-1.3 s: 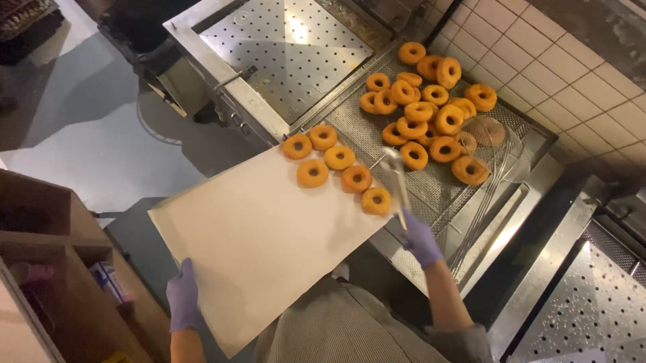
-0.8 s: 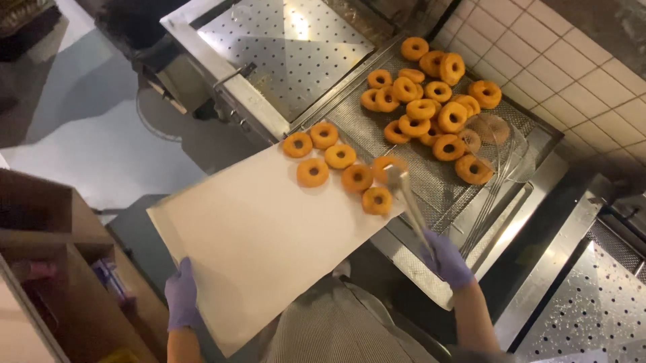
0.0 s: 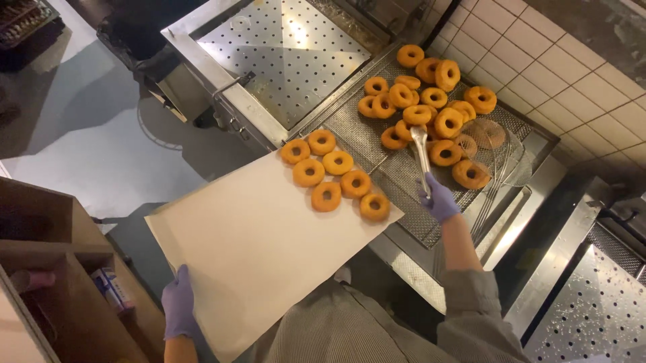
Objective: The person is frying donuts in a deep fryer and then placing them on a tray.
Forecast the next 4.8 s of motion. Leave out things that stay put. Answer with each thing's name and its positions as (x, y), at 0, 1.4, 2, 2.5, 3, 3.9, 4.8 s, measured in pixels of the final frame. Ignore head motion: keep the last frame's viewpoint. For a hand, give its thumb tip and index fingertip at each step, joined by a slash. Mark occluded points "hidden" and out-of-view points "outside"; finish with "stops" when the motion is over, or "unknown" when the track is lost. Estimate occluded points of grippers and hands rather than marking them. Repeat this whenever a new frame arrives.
metal tongs: (422, 161) (393, 174) (327, 180) (412, 151) (320, 221) (400, 154) (398, 184)
golden ring donut: (409, 129) (348, 224) (342, 223) (349, 224) stops
golden ring donut: (393, 138) (377, 140) (269, 167) stops
golden ring donut: (417, 115) (417, 115) (417, 115) (406, 121) (294, 193) (287, 194) (287, 194)
golden ring donut: (384, 105) (384, 105) (384, 105) (384, 105) (384, 105) (381, 117) (307, 214)
right hand: (429, 175)/(420, 185) (405, 193)/(396, 196) (351, 202)/(344, 211) (414, 163)/(409, 172) (346, 237)/(337, 247) (409, 170)/(401, 177) (412, 203)/(407, 219)

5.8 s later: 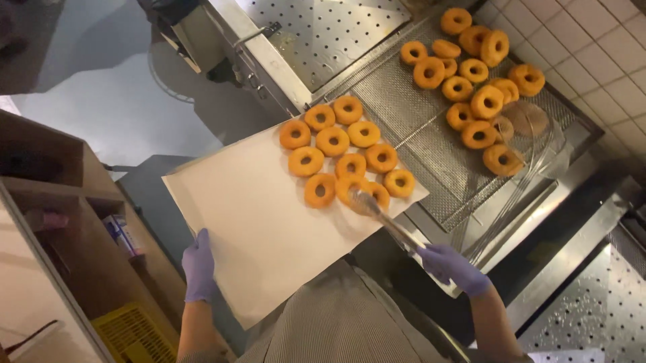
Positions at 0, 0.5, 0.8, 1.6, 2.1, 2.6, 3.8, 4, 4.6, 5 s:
metal tongs: (394, 227) (361, 255) (442, 215) (348, 206) (273, 208) (471, 176) (432, 142) (437, 114) (386, 200) (354, 253)
golden ring donut: (353, 192) (343, 217) (344, 216) (344, 217) (348, 211) (345, 216) stops
golden ring donut: (503, 159) (503, 159) (503, 159) (321, 162) (263, 153) (266, 145) stops
golden ring donut: (479, 134) (479, 134) (479, 134) (479, 134) (479, 134) (480, 134) (278, 179) stops
golden ring donut: (429, 73) (429, 73) (429, 73) (429, 73) (429, 73) (429, 73) (429, 73) (433, 74) (341, 173) (295, 213)
right hand: (419, 248)/(415, 259) (391, 276)/(387, 282) (455, 242)/(445, 248) (373, 232)/(361, 239) (298, 223)/(298, 230) (469, 188)/(453, 194) (438, 160)/(425, 169) (437, 128)/(429, 138) (421, 226)/(414, 232) (384, 270)/(381, 279)

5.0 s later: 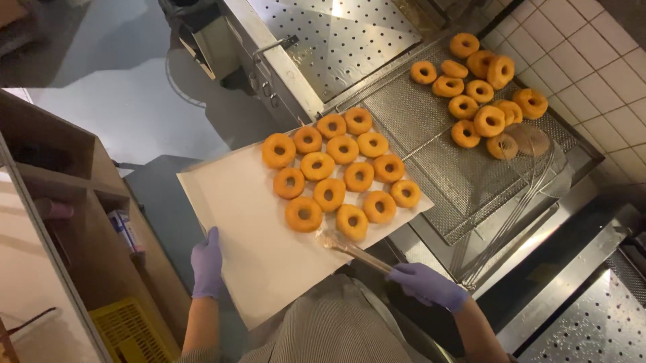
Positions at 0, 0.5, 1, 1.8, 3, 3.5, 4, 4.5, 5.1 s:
metal tongs: (360, 255) (355, 223) (463, 184) (372, 273) (477, 163) (279, 213) (463, 187) (470, 188) (304, 235)
golden ring donut: (465, 133) (465, 133) (465, 133) (332, 245) (326, 248) (327, 247) (329, 245) (328, 248) (333, 244)
golden ring donut: (490, 121) (490, 121) (490, 121) (490, 121) (480, 121) (242, 182) (250, 167) stops
golden ring donut: (502, 146) (502, 146) (502, 146) (502, 146) (502, 146) (502, 146) (502, 146) (474, 147) (263, 198)
right hand: (389, 273)/(386, 283) (376, 252)/(380, 241) (463, 205)/(452, 212) (407, 285)/(400, 299) (480, 180)/(469, 185) (308, 226)/(300, 238) (460, 194)/(449, 200) (471, 206)/(461, 213) (341, 239)/(334, 256)

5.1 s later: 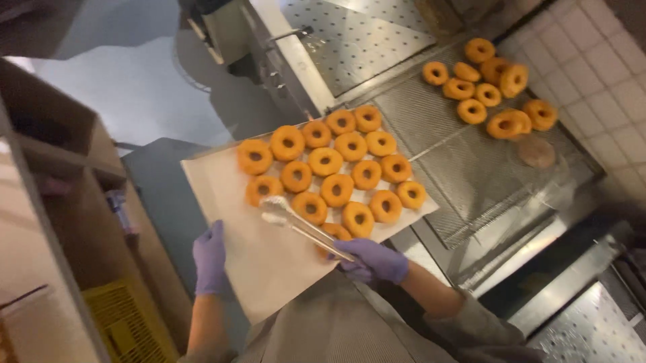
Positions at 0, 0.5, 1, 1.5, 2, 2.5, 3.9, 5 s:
paper-lined tray: (301, 207) (292, 215) (305, 205) (294, 205) (295, 208) (304, 204) (290, 215) (295, 211)
metal tongs: (306, 230) (469, 137) (355, 217) (416, 196) (494, 152) (399, 233) (483, 118) (374, 138)
golden ring donut: (296, 175) (289, 179) (293, 178) (293, 177) (292, 178) (293, 179) (285, 182) (293, 179)
golden ring donut: (309, 209) (302, 212) (306, 210) (306, 209) (304, 211) (307, 211) (297, 216) (307, 213)
golden ring donut: (332, 240) (326, 245) (331, 243) (330, 242) (328, 244) (331, 243) (321, 248) (330, 245)
golden ring donut: (471, 112) (471, 109) (322, 187) (272, 225) (271, 227) (273, 227) (265, 232) (271, 229)
golden ring donut: (504, 125) (504, 125) (504, 125) (504, 125) (505, 123) (356, 192) (291, 261) (296, 258)
golden ring donut: (488, 95) (488, 95) (488, 95) (488, 95) (488, 95) (488, 95) (487, 91) (211, 172)
left hand: (219, 223)/(219, 229) (212, 227)/(216, 235) (216, 227)/(221, 238) (217, 224)/(222, 235) (214, 226)/(219, 233) (217, 228)/(222, 235) (210, 232)/(215, 241) (217, 230)/(220, 244)
right hand: (342, 237)/(335, 253) (469, 145)/(456, 152) (391, 244)/(389, 257) (437, 221)/(428, 230) (489, 163)/(478, 171) (435, 259)/(429, 268) (482, 124)/(472, 132) (388, 153)/(379, 157)

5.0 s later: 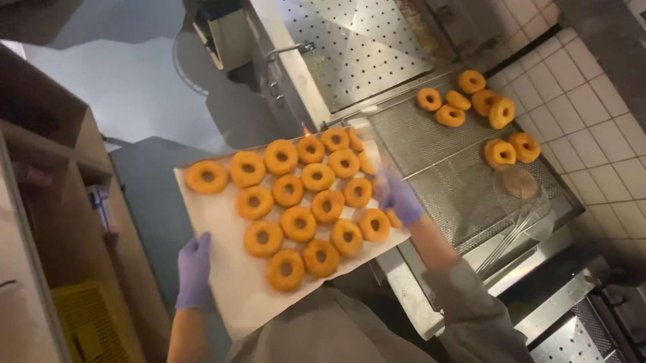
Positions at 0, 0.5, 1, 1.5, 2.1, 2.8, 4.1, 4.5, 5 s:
paper-lined tray: (288, 222) (286, 225) (303, 215) (299, 217) (295, 222) (301, 215) (305, 213) (305, 211) (289, 208)
metal tongs: (371, 156) (447, 141) (359, 209) (264, 257) (429, 116) (288, 260) (405, 170) (288, 310) (443, 261)
golden ring donut: (286, 269) (286, 270) (280, 273) (273, 275) (287, 260) (276, 270) (289, 260) (283, 267) (287, 270)
golden ring donut: (450, 116) (450, 112) (332, 167) (216, 217) stops
golden ring donut: (429, 99) (429, 99) (429, 99) (429, 99) (423, 93) (249, 238) (224, 258) (232, 252) (225, 251)
golden ring donut: (458, 100) (458, 100) (458, 100) (458, 100) (458, 100) (458, 100) (381, 133) (249, 290) (247, 288)
left hand: (206, 235)/(208, 250) (201, 241)/(207, 247) (196, 236)/(213, 248) (201, 237)/(217, 245) (195, 236)/(213, 233) (200, 243)/(211, 235) (205, 247)/(216, 240) (208, 244)/(217, 235) (205, 244)/(209, 241)
right hand: (384, 172)/(375, 175) (447, 148)/(438, 155) (384, 236)/(378, 250) (307, 264)/(300, 276) (432, 124)/(425, 132) (332, 276)/(335, 287) (428, 194)/(427, 205) (330, 331)/(341, 347) (424, 286)/(441, 288)

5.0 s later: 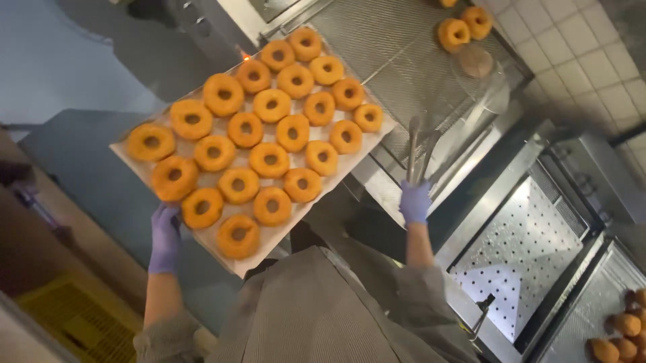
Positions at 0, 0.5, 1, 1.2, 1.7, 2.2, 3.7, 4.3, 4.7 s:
paper-lined tray: (254, 146) (254, 152) (266, 159) (272, 162) (271, 160) (262, 155) (176, 163) hidden hidden
pink cloth: hidden hidden hidden hidden hidden hidden (440, 204) (440, 204) (399, 233)
golden ring donut: (319, 108) (315, 111) (316, 112) (319, 115) (319, 115) (311, 101) (182, 74) hidden hidden
golden ring donut: (345, 136) (342, 140) (343, 141) (345, 144) (347, 144) (343, 129) (226, 74) hidden hidden
golden ring donut: (253, 76) (249, 79) (249, 78) (253, 81) (254, 81) (239, 73) hidden hidden hidden
golden ring donut: (293, 133) (289, 136) (289, 136) (293, 139) (294, 138) (287, 130) (188, 115) hidden hidden
golden ring donut: (321, 157) (319, 161) (318, 161) (322, 164) (323, 164) (319, 153) (231, 108) hidden hidden
golden ring donut: (223, 95) (220, 97) (218, 95) (225, 99) (226, 98) (210, 94) (101, 149) hidden hidden
golden ring donut: (245, 129) (242, 131) (241, 131) (246, 134) (248, 134) (237, 129) (153, 151) hidden hidden
golden ring donut: (268, 159) (267, 163) (266, 162) (270, 165) (272, 165) (266, 159) (200, 152) hidden hidden
golden ring donut: (303, 185) (300, 187) (298, 188) (303, 191) (305, 190) (304, 182) (242, 142) hidden hidden
golden ring donut: (191, 119) (188, 121) (186, 119) (193, 122) (194, 122) (179, 123) (103, 191) hidden hidden
golden ring donut: (214, 153) (212, 155) (211, 154) (217, 157) (218, 157) (208, 157) (156, 190) hidden hidden
golden ring donut: (238, 186) (238, 187) (235, 186) (241, 190) (243, 190) (238, 188) (201, 191) hidden hidden
golden ring donut: (272, 206) (271, 208) (267, 209) (273, 213) (275, 211) (274, 208) (241, 179) hidden hidden
golden ring donut: (151, 142) (148, 144) (143, 141) (151, 146) (153, 145) (138, 152) (101, 237) hidden hidden
golden ring donut: (175, 177) (172, 180) (171, 178) (177, 182) (179, 180) (169, 185) (151, 236) hidden hidden
golden ring donut: (202, 208) (200, 210) (197, 211) (203, 215) (205, 214) (200, 217) (195, 232) hidden hidden
golden ring donut: (238, 236) (236, 240) (234, 239) (240, 243) (241, 242) (241, 244) (245, 220) hidden hidden
left hand: (176, 206)/(180, 202) (172, 208)/(175, 187) (170, 209)/(174, 184) (175, 213)/(182, 189) (175, 210)/(178, 188) (174, 220)/(175, 198) (179, 254)/(166, 239) (152, 176)/(164, 171) (210, 178)/(228, 183)
right hand: (405, 184)/(420, 182) (365, 176)/(370, 168) (353, 160)/(346, 145) (361, 163)/(354, 150) (362, 161)/(351, 150) (360, 158)/(359, 142) (285, 117)/(268, 119) (421, 225)/(417, 212) (408, 236)/(429, 243)

